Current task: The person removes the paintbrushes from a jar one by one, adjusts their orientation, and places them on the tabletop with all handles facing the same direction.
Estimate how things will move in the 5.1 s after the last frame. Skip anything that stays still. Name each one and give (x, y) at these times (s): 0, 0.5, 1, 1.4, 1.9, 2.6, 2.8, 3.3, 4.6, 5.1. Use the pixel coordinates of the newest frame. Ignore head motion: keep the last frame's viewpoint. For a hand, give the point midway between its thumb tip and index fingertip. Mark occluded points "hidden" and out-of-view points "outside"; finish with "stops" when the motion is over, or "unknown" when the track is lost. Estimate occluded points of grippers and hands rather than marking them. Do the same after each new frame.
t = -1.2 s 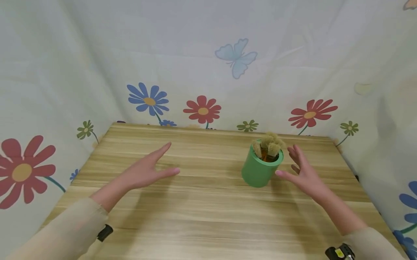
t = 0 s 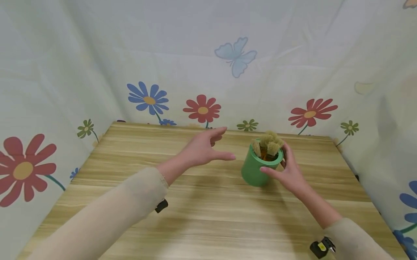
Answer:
wide paintbrush with orange handle: (257, 151) (257, 151) (257, 151) (258, 148) (260, 149) (260, 147) (260, 145) (256, 138) (200, 143) (177, 160)
left hand: (226, 142) (240, 145) (249, 145) (254, 143) (256, 141) (257, 137) (256, 132) (251, 117) (193, 117) (176, 132)

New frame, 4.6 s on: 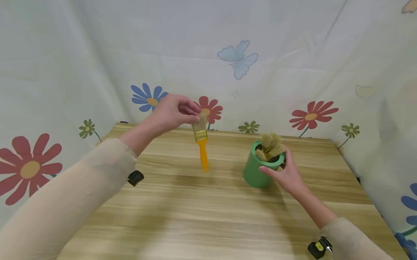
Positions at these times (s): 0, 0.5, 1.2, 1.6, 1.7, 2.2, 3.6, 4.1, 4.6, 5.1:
wide paintbrush with orange handle: (202, 143) (180, 159) (167, 168) (164, 173) (163, 173) (161, 173) (154, 160) stops
left hand: (195, 117) (178, 133) (170, 144) (167, 149) (166, 150) (163, 150) (160, 145) (180, 140) (207, 139) (232, 141)

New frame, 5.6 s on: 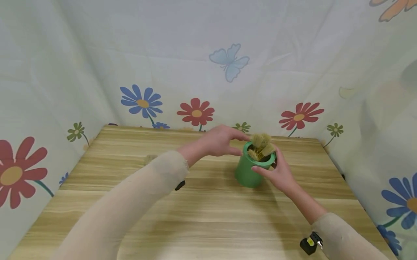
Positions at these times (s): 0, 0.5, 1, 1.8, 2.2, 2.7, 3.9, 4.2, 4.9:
narrow paintbrush with orange handle: (253, 155) (253, 155) (255, 156) (257, 152) (257, 145) (251, 137) (190, 149) (182, 159) (164, 173)
left hand: (242, 148) (249, 152) (250, 155) (250, 142) (247, 129) (234, 119) (183, 129) (178, 136) (166, 149)

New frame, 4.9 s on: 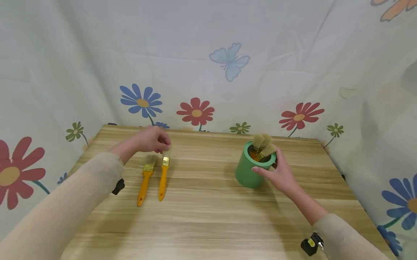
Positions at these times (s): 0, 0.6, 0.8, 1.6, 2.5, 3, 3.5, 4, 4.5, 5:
narrow paintbrush with orange handle: (164, 173) (164, 177) (164, 178) (164, 178) (161, 182) stops
left hand: (166, 149) (166, 153) (167, 154) (168, 155) (165, 148) (175, 139) (195, 135) (220, 132) (238, 134) (247, 136)

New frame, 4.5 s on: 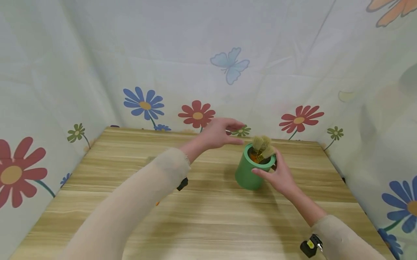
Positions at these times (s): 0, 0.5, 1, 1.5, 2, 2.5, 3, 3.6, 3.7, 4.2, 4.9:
narrow paintbrush with orange handle: (257, 146) (257, 146) (257, 146) (257, 148) (256, 148) (255, 146) (259, 139) (252, 124) (248, 124) (224, 132) (191, 163)
left hand: (239, 135) (249, 138) (252, 138) (255, 140) (254, 139) (256, 131) (258, 120) (250, 106) (246, 105) (222, 113) (194, 140)

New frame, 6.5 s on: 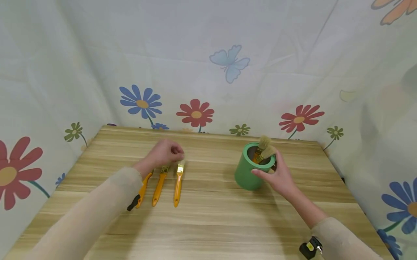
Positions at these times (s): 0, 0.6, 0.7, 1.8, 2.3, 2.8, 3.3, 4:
left hand: (180, 156) (182, 158) (183, 158) (180, 155) (177, 147) (193, 138) (211, 132) (239, 135)

